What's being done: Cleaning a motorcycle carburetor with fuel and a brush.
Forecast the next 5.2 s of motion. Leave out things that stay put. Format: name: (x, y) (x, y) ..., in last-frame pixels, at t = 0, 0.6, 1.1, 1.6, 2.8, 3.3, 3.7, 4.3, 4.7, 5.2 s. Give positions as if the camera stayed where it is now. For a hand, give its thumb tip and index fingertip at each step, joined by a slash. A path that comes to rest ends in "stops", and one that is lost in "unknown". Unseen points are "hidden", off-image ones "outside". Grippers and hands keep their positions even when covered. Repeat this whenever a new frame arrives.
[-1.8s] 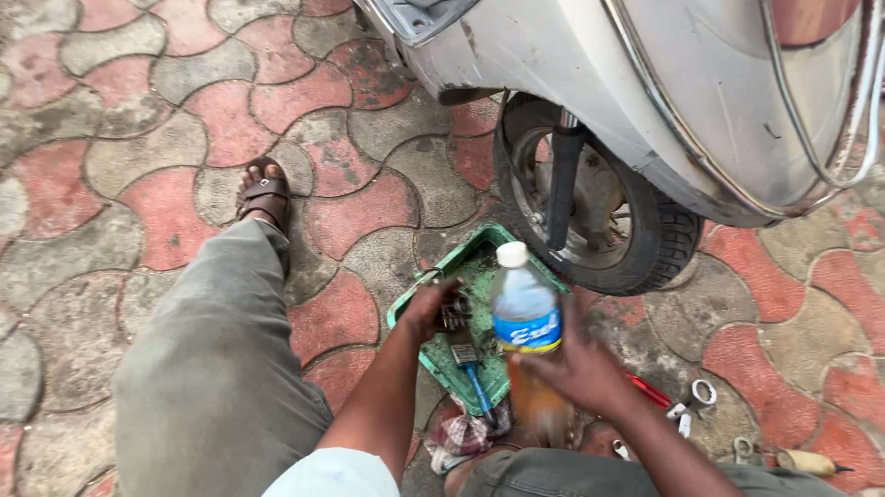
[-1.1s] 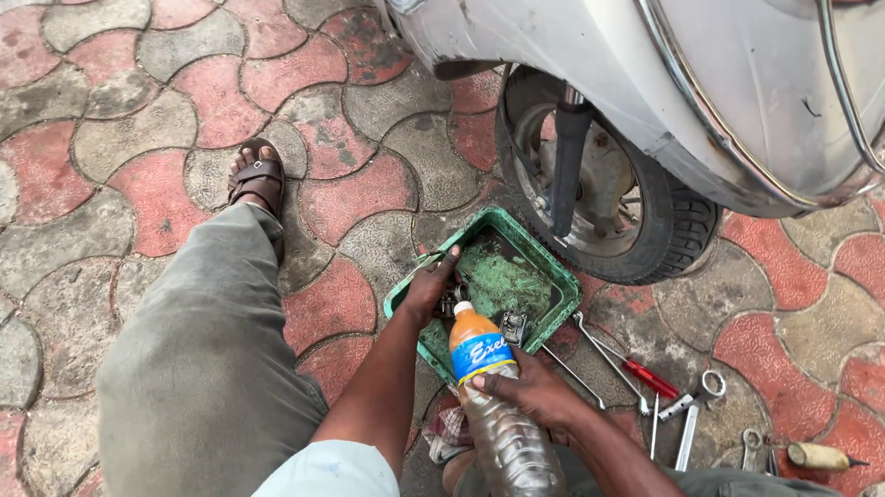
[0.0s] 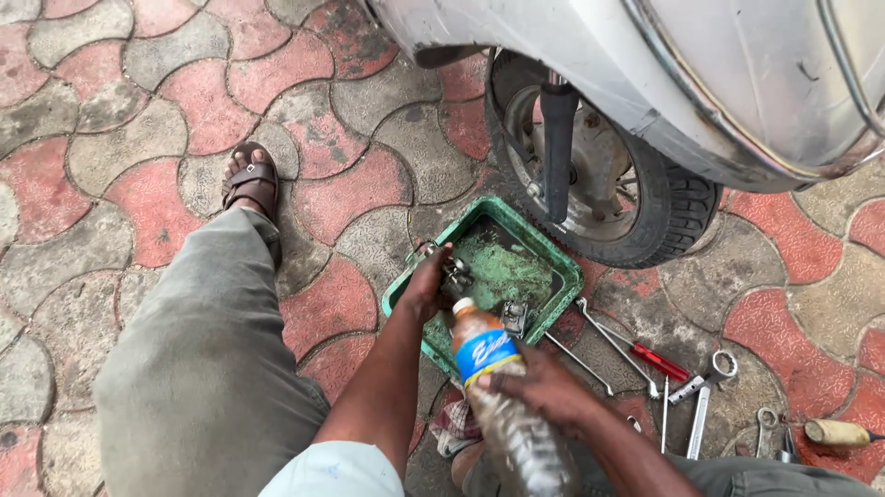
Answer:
metal carburetor body: (451, 275) (459, 281) (458, 280) (462, 278) (450, 281) (449, 276) (448, 282) (448, 294) stops
left hand: (448, 245)/(455, 260) (466, 250)/(462, 257) (466, 253)/(457, 254) (465, 255)/(460, 252) (454, 255)/(452, 253) (450, 243)/(440, 249) (449, 244)/(451, 254) (456, 271)/(462, 285) (466, 267)/(460, 274) (447, 247)/(447, 258)
right hand: (486, 381)/(495, 359) (486, 380)/(498, 348) (486, 381)/(501, 358) (484, 381)/(501, 349) (491, 373)/(507, 352) (492, 381)/(507, 357) (479, 391)/(490, 361) (491, 381)/(494, 364) (494, 378)/(507, 361) (492, 386)/(496, 378)

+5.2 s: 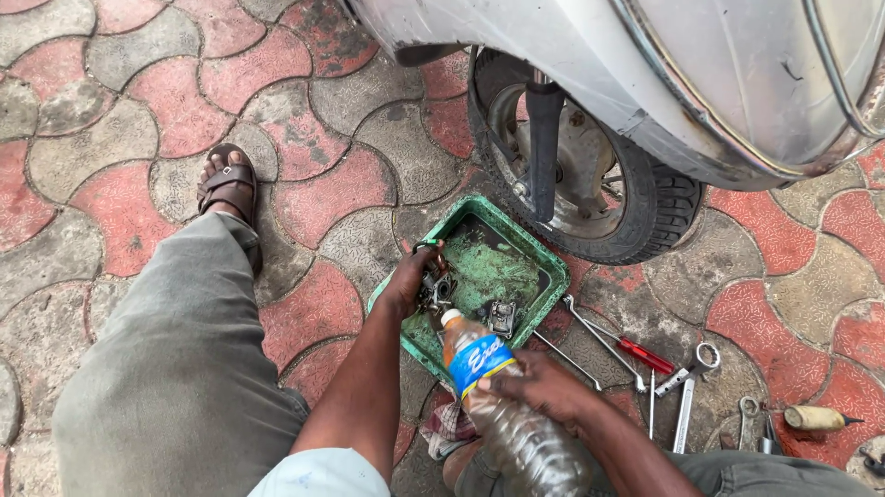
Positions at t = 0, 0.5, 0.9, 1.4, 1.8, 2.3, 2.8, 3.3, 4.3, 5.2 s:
plastic fuel bottle with blue label: (507, 400) (509, 398) (505, 404) (506, 388) (501, 386) (535, 329) (555, 266) (567, 275) stops
metal carburetor body: (437, 289) (431, 286) (438, 282) (446, 281) (442, 286) (443, 270) (439, 270) (443, 275) (416, 267) (421, 303)
blue-handled paintbrush: hidden hidden hidden hidden hidden (452, 350) (452, 350) (451, 347) (463, 286) (463, 304)
left hand: (438, 246)/(438, 256) (432, 241)/(437, 261) (439, 240)/(442, 255) (454, 254)/(452, 261) (450, 248)/(454, 272) (456, 257)/(446, 241) (449, 243)/(425, 236) (452, 241)/(453, 239) (408, 231)/(414, 235) (422, 268)/(429, 274)
right hand: (487, 387)/(491, 378) (484, 387)/(490, 377) (479, 393)/(483, 374) (492, 374)/(500, 358) (485, 380)/(489, 365) (533, 343)/(566, 291) (544, 276)/(593, 250) (461, 357)/(480, 332) (467, 275)/(472, 274) (450, 304)/(450, 292)

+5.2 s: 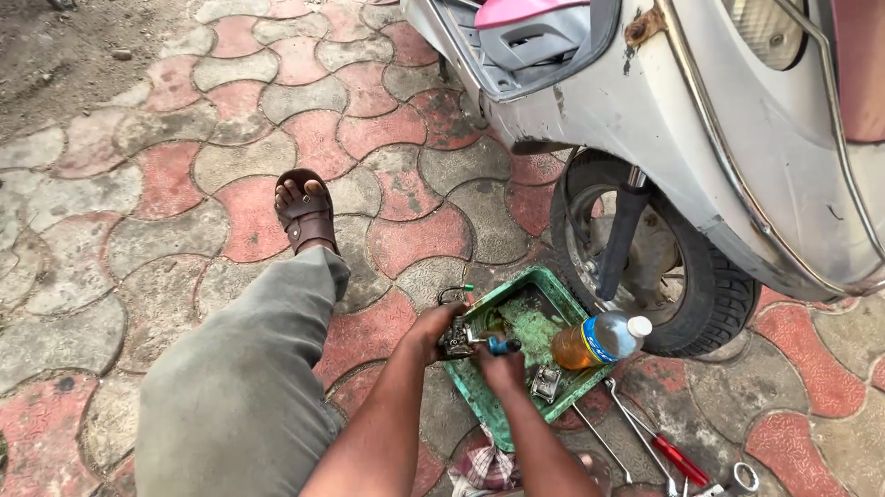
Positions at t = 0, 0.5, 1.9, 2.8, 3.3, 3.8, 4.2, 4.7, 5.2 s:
metal carburetor body: (455, 337) (464, 347) (463, 349) (465, 352) (468, 360) (466, 357) (476, 348) (473, 346) (478, 352)
blue-handled paintbrush: (495, 345) (508, 358) (522, 352) (525, 353) (517, 369) (507, 368) (501, 361) (533, 357) (513, 357)
left hand: (465, 305)/(468, 314) (474, 313)/(474, 328) (470, 329)/(470, 333) (477, 330)/(474, 335) (478, 329)/(484, 337) (472, 330)/(473, 337) (490, 322)/(487, 332) (473, 322)/(474, 331) (483, 328)/(489, 338)
right hand: (478, 348)/(480, 337) (492, 354)/(494, 340) (506, 352)/(501, 348) (503, 355)/(500, 347) (507, 371)/(500, 346) (502, 355)/(496, 338) (495, 358)/(495, 351) (513, 355)/(512, 354) (498, 359)/(501, 344)

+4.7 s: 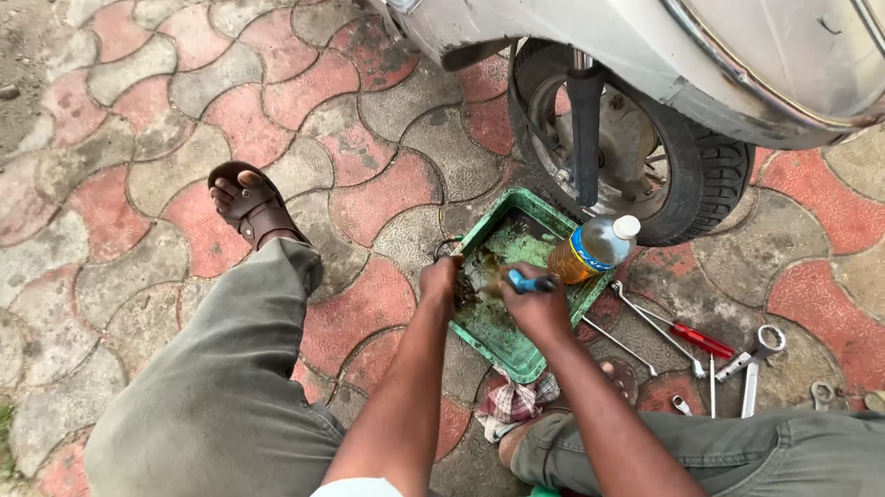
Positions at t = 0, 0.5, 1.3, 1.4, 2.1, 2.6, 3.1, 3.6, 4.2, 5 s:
metal carburetor body: (466, 283) (472, 287) (468, 299) (466, 302) (467, 296) (481, 281) (476, 266) (467, 276) (466, 279) (473, 275)
blue-handled paintbrush: (516, 280) (495, 287) (520, 300) (496, 322) (511, 302) (569, 269) (552, 263) (506, 278) (497, 286) (530, 268)
left hand: (458, 259)/(463, 267) (470, 262)/(480, 269) (474, 268)/(480, 283) (475, 269)/(483, 280) (479, 264)/(484, 274) (481, 253)/(482, 263) (473, 225)/(487, 248) (461, 237)/(473, 258) (475, 241)/(482, 265) (470, 235)/(488, 261)
right hand: (503, 281)/(502, 280) (488, 290)/(487, 275) (499, 289)/(491, 276) (486, 302)/(476, 288) (493, 286)/(489, 273) (522, 257)/(526, 236) (507, 258)/(508, 242) (490, 276)/(482, 255) (489, 282)/(477, 263) (512, 265)/(506, 253)

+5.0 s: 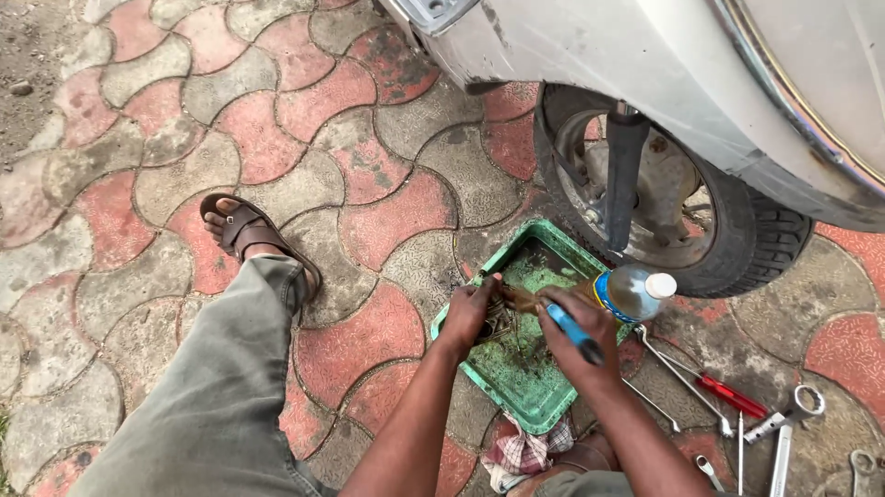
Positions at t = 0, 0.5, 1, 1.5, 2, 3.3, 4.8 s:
metal carburetor body: (495, 316) (500, 308) (499, 286) (499, 283) (498, 291) (517, 290) (491, 324)
blue-handled paintbrush: (559, 319) (525, 353) (565, 311) (522, 346) (571, 315) (599, 308) (591, 315)
left hand: (494, 273)/(511, 301) (509, 270)/(519, 283) (486, 256)/(509, 268) (498, 249)/(518, 268) (495, 251)/(511, 276) (498, 247)/(524, 252) (487, 291)/(492, 303)
right hand: (539, 314)/(533, 299) (524, 350)/(514, 310) (533, 291)/(534, 275) (514, 321)/(505, 295) (550, 302)/(547, 282) (560, 292)/(561, 279) (548, 308)/(554, 300)

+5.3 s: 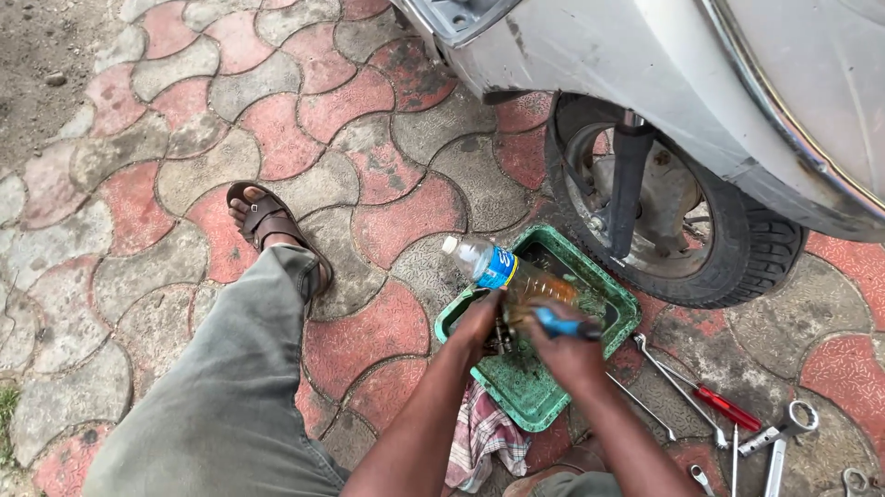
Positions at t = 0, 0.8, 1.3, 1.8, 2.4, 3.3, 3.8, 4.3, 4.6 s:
metal carburetor body: (496, 333) (510, 321) (507, 319) (524, 323) (503, 311) (496, 338) (502, 338) (501, 348) (497, 335)
blue-handled paintbrush: (548, 320) (537, 327) (532, 336) (564, 312) (525, 317) (527, 350) (547, 331) (548, 319) (558, 306)
left hand: (502, 288)/(512, 304) (494, 291)/(512, 302) (495, 287)/(503, 295) (518, 304)/(527, 317) (491, 280)/(499, 294) (519, 294)/(528, 315) (511, 285)/(523, 315) (518, 294)/(522, 325) (514, 277)/(518, 299)
right hand: (537, 321)/(541, 310) (525, 330)/(526, 313) (523, 336)/(523, 313) (536, 314)/(536, 305) (524, 322)/(520, 298) (534, 342)/(507, 323) (526, 331)/(522, 308) (511, 334)/(513, 321) (527, 322)/(535, 314)

